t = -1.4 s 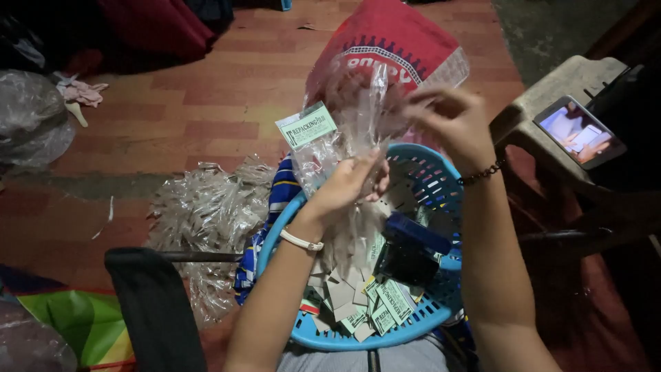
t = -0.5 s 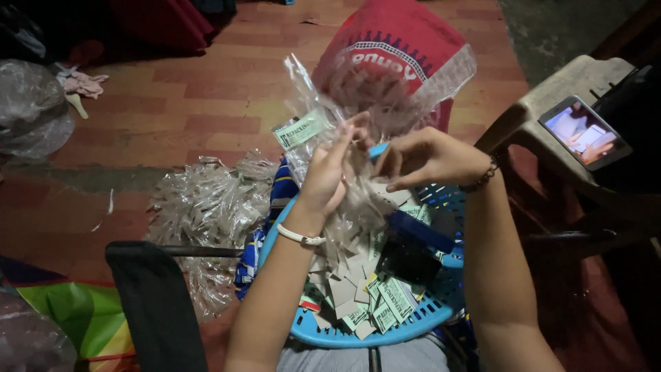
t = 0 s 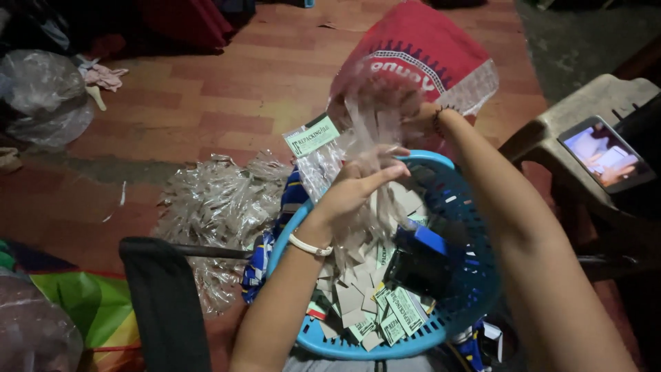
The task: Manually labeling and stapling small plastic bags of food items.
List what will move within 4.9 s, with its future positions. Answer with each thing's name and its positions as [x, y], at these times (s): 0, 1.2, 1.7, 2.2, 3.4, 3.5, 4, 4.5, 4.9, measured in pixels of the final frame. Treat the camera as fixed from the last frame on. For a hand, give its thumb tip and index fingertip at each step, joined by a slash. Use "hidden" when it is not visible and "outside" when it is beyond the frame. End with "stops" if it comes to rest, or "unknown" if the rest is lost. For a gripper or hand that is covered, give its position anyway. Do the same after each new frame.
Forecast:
bunch of small clear plastic food bags: [370, 176] [367, 184] [373, 190] [374, 186] [379, 195] [379, 195] [383, 195] [397, 197] [401, 197]
left hand: [407, 171]/[409, 149] [383, 152]/[398, 154] [379, 138]/[392, 141] [388, 147]/[399, 143] [407, 163]/[383, 150] [410, 168]/[386, 154] [389, 144]/[399, 146] [414, 186]/[413, 195] [417, 179]/[425, 184]
right hand: [395, 109]/[400, 100] [473, 43]/[480, 49] [397, 229]/[416, 224] [410, 145]/[404, 134] [384, 164]/[395, 150] [391, 154]/[401, 143] [407, 149]/[420, 135] [421, 132]/[432, 128] [430, 128]/[443, 120]

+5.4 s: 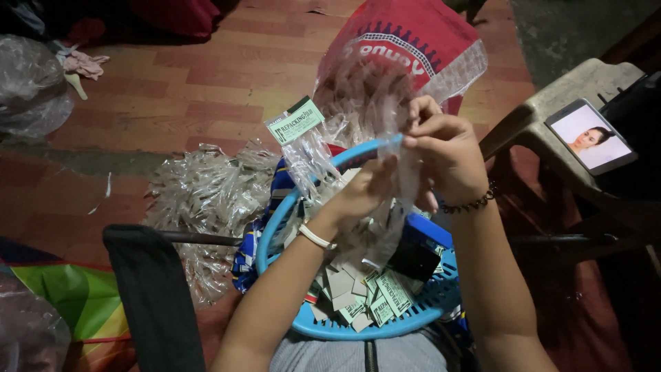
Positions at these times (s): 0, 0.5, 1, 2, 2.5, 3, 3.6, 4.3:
bunch of small clear plastic food bags: [395, 186] [405, 192] [413, 193] [389, 198] [370, 189] [334, 183] [328, 175] [352, 201]
bundle of clear bags with green header label: [304, 148] [304, 148] [304, 148] [304, 148] [304, 148] [292, 130] [447, 185] [366, 159]
left hand: [392, 157]/[418, 181] [404, 164]/[419, 200] [397, 179]/[418, 199] [389, 163]/[410, 172] [386, 136]/[384, 126] [344, 121]/[348, 121] [332, 118]/[337, 110] [379, 132]/[382, 125]
right hand: [402, 141]/[410, 134] [419, 121]/[428, 115] [440, 113]/[448, 103] [392, 133]/[397, 130] [379, 105]/[390, 96] [327, 115]/[331, 108] [513, 185]/[530, 182] [387, 134]/[402, 129]

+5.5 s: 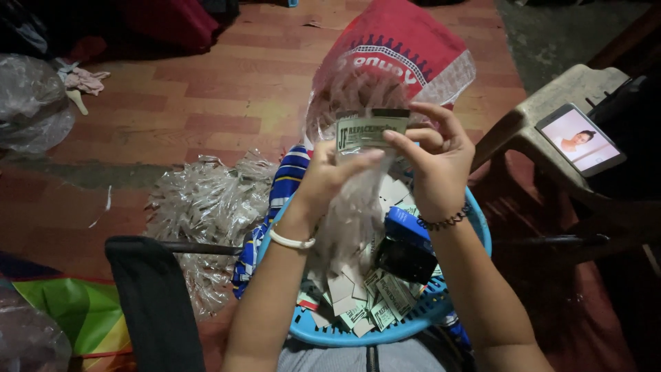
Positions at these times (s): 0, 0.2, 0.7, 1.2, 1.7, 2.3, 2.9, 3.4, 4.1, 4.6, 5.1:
bunch of small clear plastic food bags: [351, 205] [352, 205] [355, 208] [369, 209] [368, 218] [369, 220] [367, 224] [263, 163] hidden hidden hidden
bundle of clear bags with green header label: [364, 163] [364, 164] [371, 167] [380, 189] [385, 187] [387, 183] [388, 189] [227, 105] hidden hidden hidden
blue stapler: [409, 226] [409, 226] [409, 226] [428, 202] [465, 148] [451, 147] [461, 144] [409, 208] [414, 231] stops
left hand: [399, 153]/[386, 162] [394, 148]/[388, 148] [377, 157]/[379, 154] [392, 179]/[398, 168] [391, 175]/[398, 160] [407, 166]/[385, 195] [398, 205]/[404, 187] [267, 88]/[269, 96] [250, 116]/[238, 82] [279, 132]/[279, 114] [304, 114]/[309, 92]
right hand: [386, 133]/[415, 102] [383, 134]/[408, 109] [443, 112]/[453, 95] [417, 219]/[427, 201] [460, 147]/[459, 141] [490, 114]/[434, 132] [496, 104]/[465, 128] [371, 208]/[386, 211] [368, 94]/[367, 78] [327, 97]/[331, 84] [376, 36]/[376, 37]

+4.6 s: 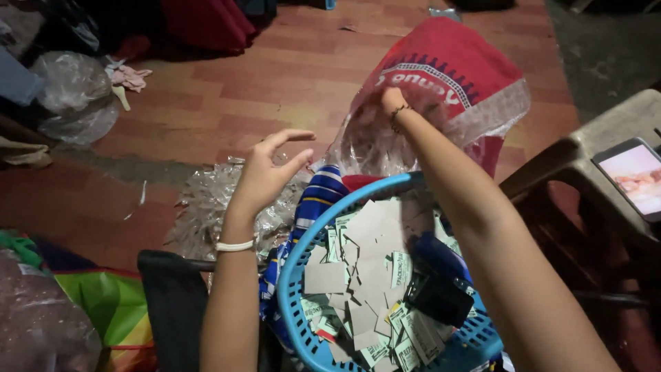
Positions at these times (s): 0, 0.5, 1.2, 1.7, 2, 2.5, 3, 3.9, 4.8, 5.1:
bunch of small clear plastic food bags: hidden [396, 86] [426, 187] [399, 187] [399, 191] [381, 184] [396, 192] [392, 192] [337, 163] [338, 168]
left hand: [313, 155]/[314, 136] [343, 142]/[349, 118] [458, 184]/[455, 208] [434, 195]/[423, 187] [434, 189]/[425, 201] [404, 159]/[421, 163] [419, 177]/[425, 184] [400, 154]/[419, 167] [303, 128]/[316, 133] [315, 125]/[325, 129]
right hand: [360, 108]/[365, 95] [427, 59]/[426, 59] [450, 149]/[448, 135] [410, 189]/[419, 158] [438, 144]/[444, 138] [471, 161]/[485, 170] [429, 155]/[427, 138] [430, 168]/[439, 147] [350, 236]/[341, 212] [382, 270]/[393, 261]

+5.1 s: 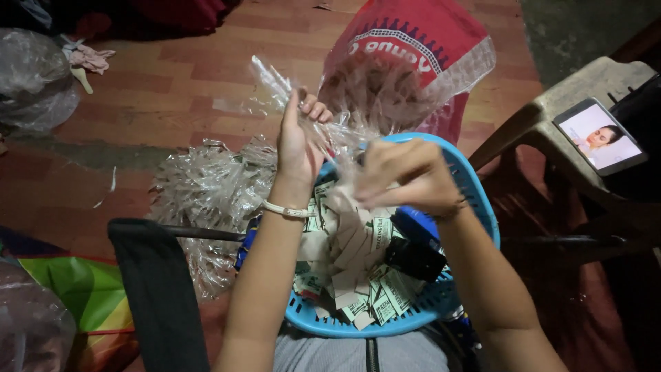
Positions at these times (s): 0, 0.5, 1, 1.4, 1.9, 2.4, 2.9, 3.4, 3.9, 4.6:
bunch of small clear plastic food bags: [315, 124] [355, 155] [373, 146] [379, 152] [385, 153] [390, 157] [398, 164] [406, 175] [405, 176] [390, 191]
left hand: [292, 88]/[302, 92] [359, 101]/[383, 115] [383, 122]/[404, 132] [395, 130]/[407, 158] [378, 120]/[403, 119] [409, 136]/[419, 134] [394, 133]/[419, 126] [410, 157]/[431, 176] [384, 128]/[417, 151] [403, 158]/[409, 165]
right hand: [357, 212]/[367, 202] [358, 170]/[372, 166] [391, 118]/[397, 112] [392, 113]/[407, 102] [413, 109]/[429, 99] [403, 122]/[418, 109] [426, 107]/[449, 71] [413, 123]/[424, 107] [423, 135]/[438, 116] [392, 136]/[399, 129]

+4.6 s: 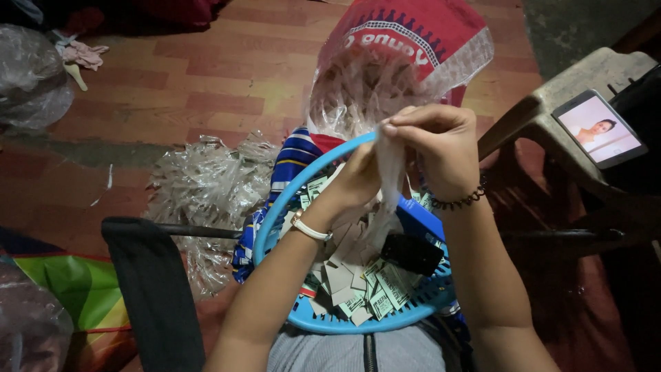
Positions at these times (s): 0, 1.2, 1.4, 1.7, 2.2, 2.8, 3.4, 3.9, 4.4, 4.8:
bunch of small clear plastic food bags: [386, 186] [314, 150] [320, 154] [326, 154] [340, 158] [354, 170] [358, 171] [366, 180] [369, 184] [355, 166]
green printed paper label: hidden hidden hidden [375, 176] [397, 135] [420, 123] [412, 147] [417, 123] [421, 119] [388, 99]
left hand: [400, 153]/[406, 159] [305, 112]/[314, 101] [313, 112]/[321, 95] [329, 100]/[337, 100] [352, 108]/[358, 107] [383, 118]/[388, 123] [379, 123]/[382, 115] [386, 136]/[395, 123] [397, 143]/[401, 138] [373, 111]/[381, 119]
right hand: [388, 130]/[395, 123] [367, 172]/[358, 156] [346, 192]/[355, 179] [358, 177]/[363, 170] [395, 144]/[398, 140] [408, 121]/[427, 123] [371, 152]/[382, 144] [394, 124]/[420, 131] [397, 117]/[427, 99] [389, 160]/[406, 137]

